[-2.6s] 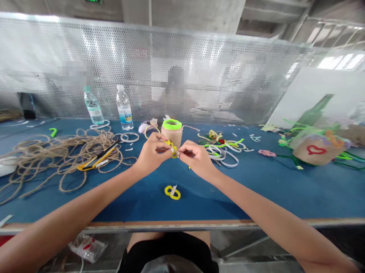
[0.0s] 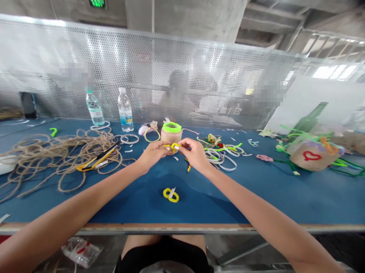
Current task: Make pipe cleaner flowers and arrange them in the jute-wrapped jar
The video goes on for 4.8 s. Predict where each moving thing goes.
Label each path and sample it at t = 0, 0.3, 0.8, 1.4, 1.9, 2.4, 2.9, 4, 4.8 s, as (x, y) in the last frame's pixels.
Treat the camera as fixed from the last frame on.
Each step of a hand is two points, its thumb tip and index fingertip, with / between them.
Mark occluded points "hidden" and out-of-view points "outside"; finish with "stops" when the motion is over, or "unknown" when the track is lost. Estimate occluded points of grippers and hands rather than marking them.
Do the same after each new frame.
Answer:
yellow pipe cleaner double loop: (175, 147) (173, 141) (171, 143) (171, 142) (170, 141) (172, 140) stops
left hand: (170, 149)/(173, 143) (160, 148)/(159, 138) (163, 149)/(161, 133) (167, 148)/(164, 127) (169, 145)/(164, 132) (173, 145)/(165, 134) (173, 142)/(166, 132) (174, 142)/(165, 131) (169, 206)/(172, 193)
right hand: (177, 147)/(177, 148) (177, 141)/(175, 142) (177, 141)/(174, 143) (177, 140)/(173, 141) (177, 140)/(174, 141) (179, 141)/(179, 133) (179, 139)/(181, 132) (180, 141)/(179, 143) (189, 136)/(187, 136)

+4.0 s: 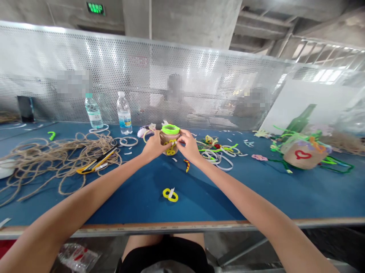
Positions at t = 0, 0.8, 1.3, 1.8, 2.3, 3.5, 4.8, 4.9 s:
yellow pipe cleaner double loop: (171, 195) (169, 196) (168, 153) (175, 145) (173, 151) stops
left hand: (173, 144)/(164, 133) (168, 205)/(172, 193) (169, 152)/(166, 143) (168, 149)/(175, 144) (169, 149)/(172, 149) stops
right hand: (178, 142)/(177, 145) (187, 138)/(185, 137) (175, 154)/(173, 153) (173, 149)/(175, 148) (174, 148)/(176, 149) (173, 149)/(172, 149) stops

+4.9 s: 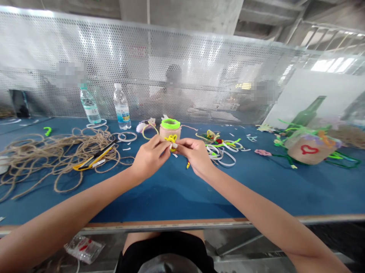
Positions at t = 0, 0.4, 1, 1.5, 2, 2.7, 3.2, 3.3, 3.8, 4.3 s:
yellow pipe cleaner double loop: (173, 147) (174, 148) (174, 146) (174, 145) (175, 147) (174, 148) (180, 137) (182, 138) (180, 142) (181, 145)
left hand: (169, 146)/(172, 147) (170, 147)/(174, 148) (169, 145)/(172, 144) (170, 147)/(174, 146) (171, 146)/(174, 143) (169, 144)/(172, 144) (151, 133)/(149, 136) (150, 136)/(148, 135) (152, 140)/(154, 137) (149, 141)/(152, 138)
right hand: (171, 146)/(172, 144) (174, 146)/(175, 144) (173, 143)/(175, 142) (173, 144)/(174, 144) (175, 145)/(175, 146) (173, 146)/(175, 148) (181, 138)/(182, 137) (182, 139)/(183, 133) (181, 145)/(179, 140) (181, 145)/(180, 139)

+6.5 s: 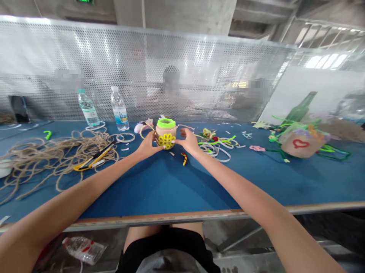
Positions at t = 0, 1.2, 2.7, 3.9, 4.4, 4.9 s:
left hand: (164, 147)/(158, 132) (166, 145)/(164, 126) (153, 123)/(164, 126) (151, 121)/(154, 122) (161, 132)/(161, 125) (155, 129)/(154, 128)
right hand: (172, 142)/(176, 132) (171, 143)/(168, 130) (166, 146)/(168, 136) (170, 146)/(177, 118) (173, 127)/(171, 124) (177, 126)/(175, 130)

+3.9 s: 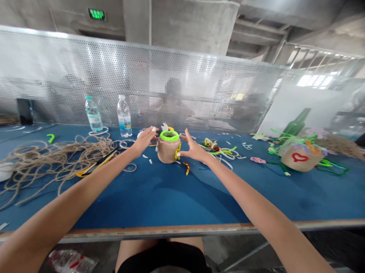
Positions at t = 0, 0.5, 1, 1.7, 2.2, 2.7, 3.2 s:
white pipe cleaner: (229, 153) (229, 153) (229, 153) (229, 153) (229, 153) (232, 153) (234, 145)
bright green pipe cleaner: (227, 150) (227, 150) (227, 150) (227, 150) (227, 150) (231, 147) (237, 136)
left hand: (157, 129)/(160, 130) (167, 141)/(166, 133) (161, 137)/(159, 136) (159, 134)/(163, 134) (168, 157)/(165, 135) (167, 156)/(165, 136) (151, 133)/(155, 131)
right hand: (175, 154)/(182, 128) (179, 136)/(176, 133) (183, 135)/(180, 139) (236, 150)/(234, 152) (237, 144)/(235, 142) (240, 147)/(235, 148) (259, 137)/(256, 139)

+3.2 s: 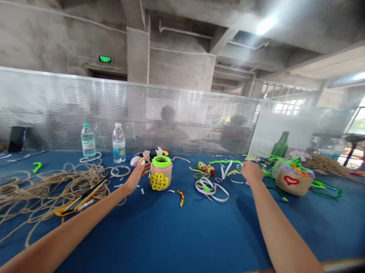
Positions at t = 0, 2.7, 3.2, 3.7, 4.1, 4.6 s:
yellow pipe cleaner small looped piece: hidden (229, 177) (227, 166) (224, 156) (222, 146) (182, 132)
white pipe cleaner: (227, 170) (272, 203) stops
right hand: (248, 162)/(246, 163) (218, 165)/(216, 166) unknown

